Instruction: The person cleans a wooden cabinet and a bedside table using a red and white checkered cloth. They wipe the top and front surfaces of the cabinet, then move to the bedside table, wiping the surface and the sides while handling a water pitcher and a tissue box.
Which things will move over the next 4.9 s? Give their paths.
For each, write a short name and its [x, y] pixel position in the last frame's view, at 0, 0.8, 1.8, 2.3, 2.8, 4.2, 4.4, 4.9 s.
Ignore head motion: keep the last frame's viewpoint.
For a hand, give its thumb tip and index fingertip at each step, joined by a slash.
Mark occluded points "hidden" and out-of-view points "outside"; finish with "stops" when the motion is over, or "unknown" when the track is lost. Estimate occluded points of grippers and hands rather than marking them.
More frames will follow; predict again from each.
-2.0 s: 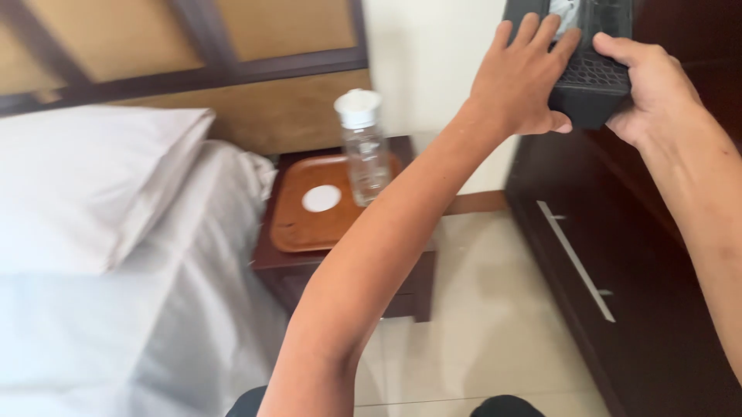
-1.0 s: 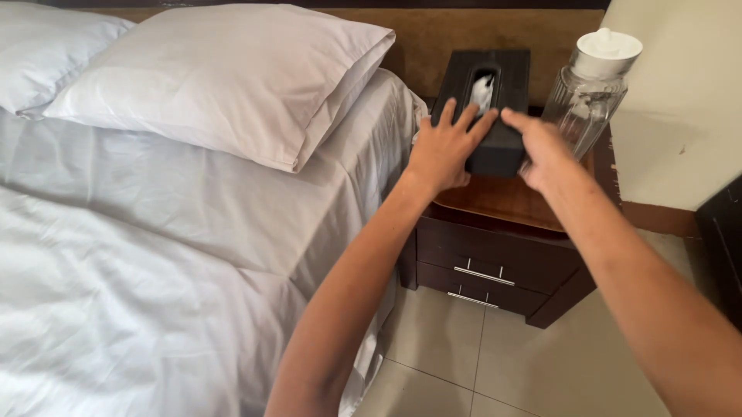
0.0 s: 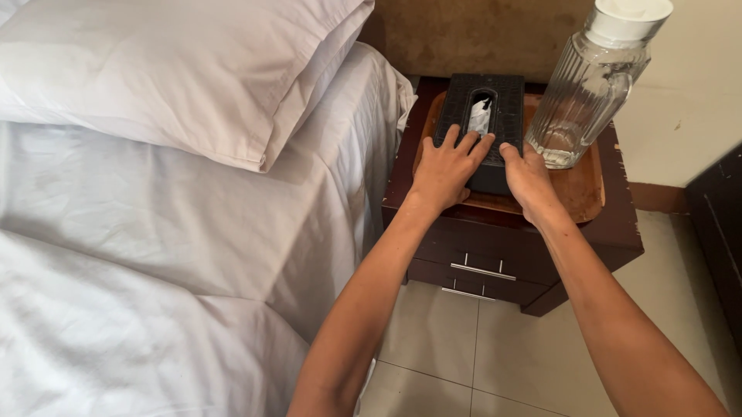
black tissue box: [480, 127] [486, 127] [455, 76] stops
red and white checkered cloth: hidden hidden hidden outside outside [552, 165] [543, 152] [523, 122]
left hand: [459, 190]/[490, 133] [465, 192]/[494, 139] outside outside outside [526, 199]/[525, 156] [526, 194]/[524, 154] [519, 186]/[517, 154]
right hand: [505, 145]/[503, 143] [505, 154]/[505, 153] outside outside outside [547, 189]/[545, 167] [540, 172]/[538, 154] [518, 141]/[524, 125]

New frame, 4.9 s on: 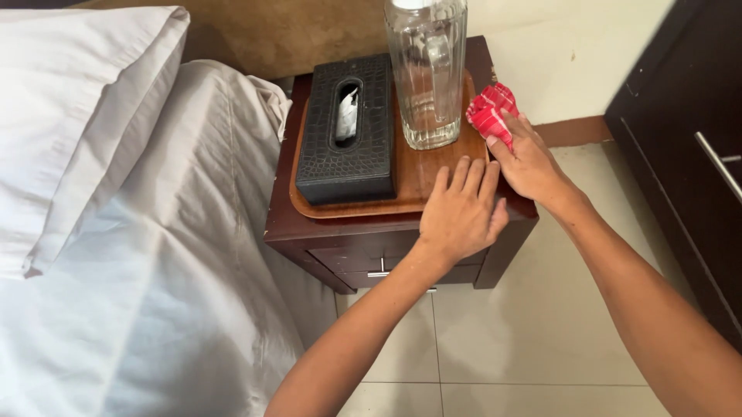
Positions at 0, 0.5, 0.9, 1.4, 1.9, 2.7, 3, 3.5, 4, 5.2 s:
red and white checkered cloth: [493, 114] [477, 60] [478, 32] [505, 78] [605, 102] [593, 117] [553, 165] [552, 199] [431, 227] [378, 242]
left hand: [501, 203]/[491, 163] [494, 197]/[482, 164] [490, 197]/[478, 164] [514, 206]/[505, 178] [510, 217]/[519, 184] [501, 220]/[499, 184] [468, 194]/[484, 158] [434, 184]/[446, 158] [415, 197]/[428, 175] [332, 211]/[337, 180]
right hand: [492, 139]/[495, 115] [464, 81]/[471, 61] [441, 54]/[447, 51] [493, 98]/[511, 97] [608, 97]/[603, 105] [612, 119]/[600, 111] [534, 212]/[540, 173] [568, 238]/[559, 202] [431, 250]/[411, 230] [377, 270]/[352, 248]

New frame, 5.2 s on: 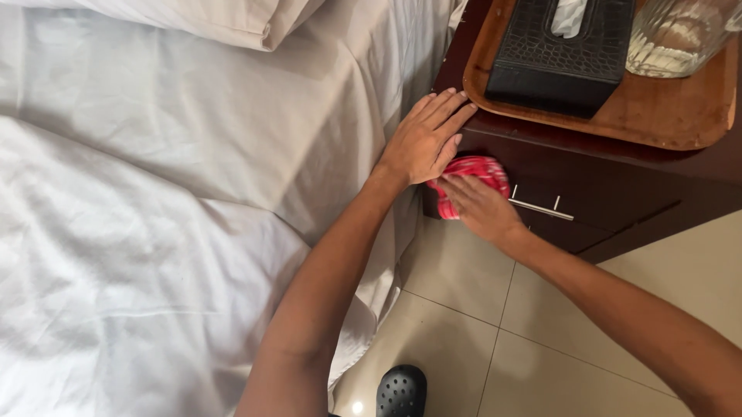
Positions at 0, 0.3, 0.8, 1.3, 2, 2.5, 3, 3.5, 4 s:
red and white checkered cloth: [471, 183] [468, 163] [479, 209] [592, 245] [586, 244] [549, 249] [552, 242] [483, 249] [464, 179]
left hand: [455, 136]/[472, 104] [456, 132]/[468, 104] [455, 134]/[468, 104] [446, 130]/[456, 102] [451, 133]/[439, 97] [455, 137]/[434, 98] [450, 132]/[426, 95] [455, 130]/[433, 89] [482, 133]/[480, 86]
right hand: [462, 210]/[442, 182] [450, 191]/[443, 168] [479, 230]/[460, 205] [602, 266]/[573, 244] [596, 261]/[569, 241] [558, 262]/[535, 248] [564, 253]/[541, 236] [496, 258]/[474, 242] [463, 198]/[441, 179]

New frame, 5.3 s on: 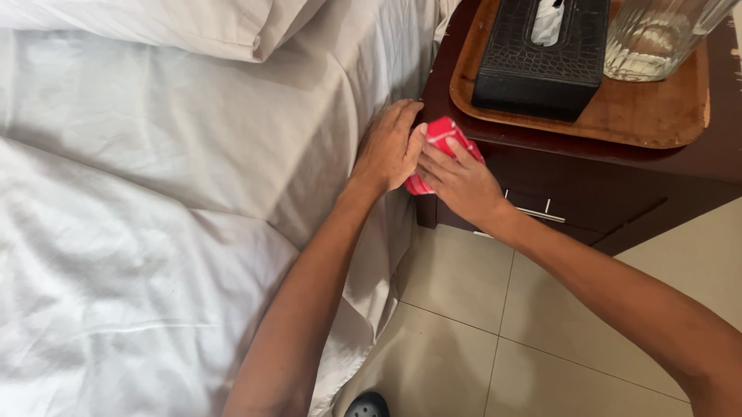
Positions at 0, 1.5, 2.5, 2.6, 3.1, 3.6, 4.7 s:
red and white checkered cloth: [442, 153] [521, 202] [633, 227] [625, 223] [562, 186] [621, 124] [685, 166]
left hand: [423, 127]/[419, 102] [465, 127]/[462, 102] [476, 161]/[468, 137] [478, 167]/[466, 142] [472, 171]/[469, 136] [472, 174]/[468, 137] [538, 183]/[533, 140]
right hand: [438, 183]/[423, 162] [534, 219]/[509, 196] [655, 240]/[637, 216] [643, 234]/[621, 212] [569, 202]/[555, 178] [643, 151]/[636, 130] [678, 213]/[695, 162]

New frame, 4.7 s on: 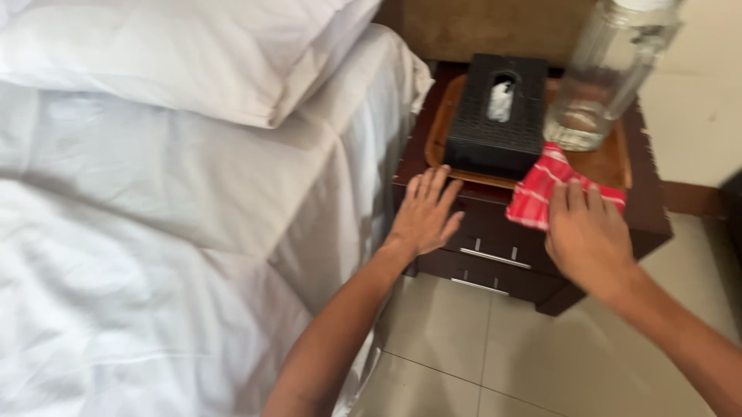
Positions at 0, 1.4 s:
red and white checkered cloth: [556, 191] [474, 215]
left hand: [459, 213]/[451, 178] [416, 218]/[432, 178]
right hand: [559, 228]/[562, 188] [483, 237]/[462, 210]

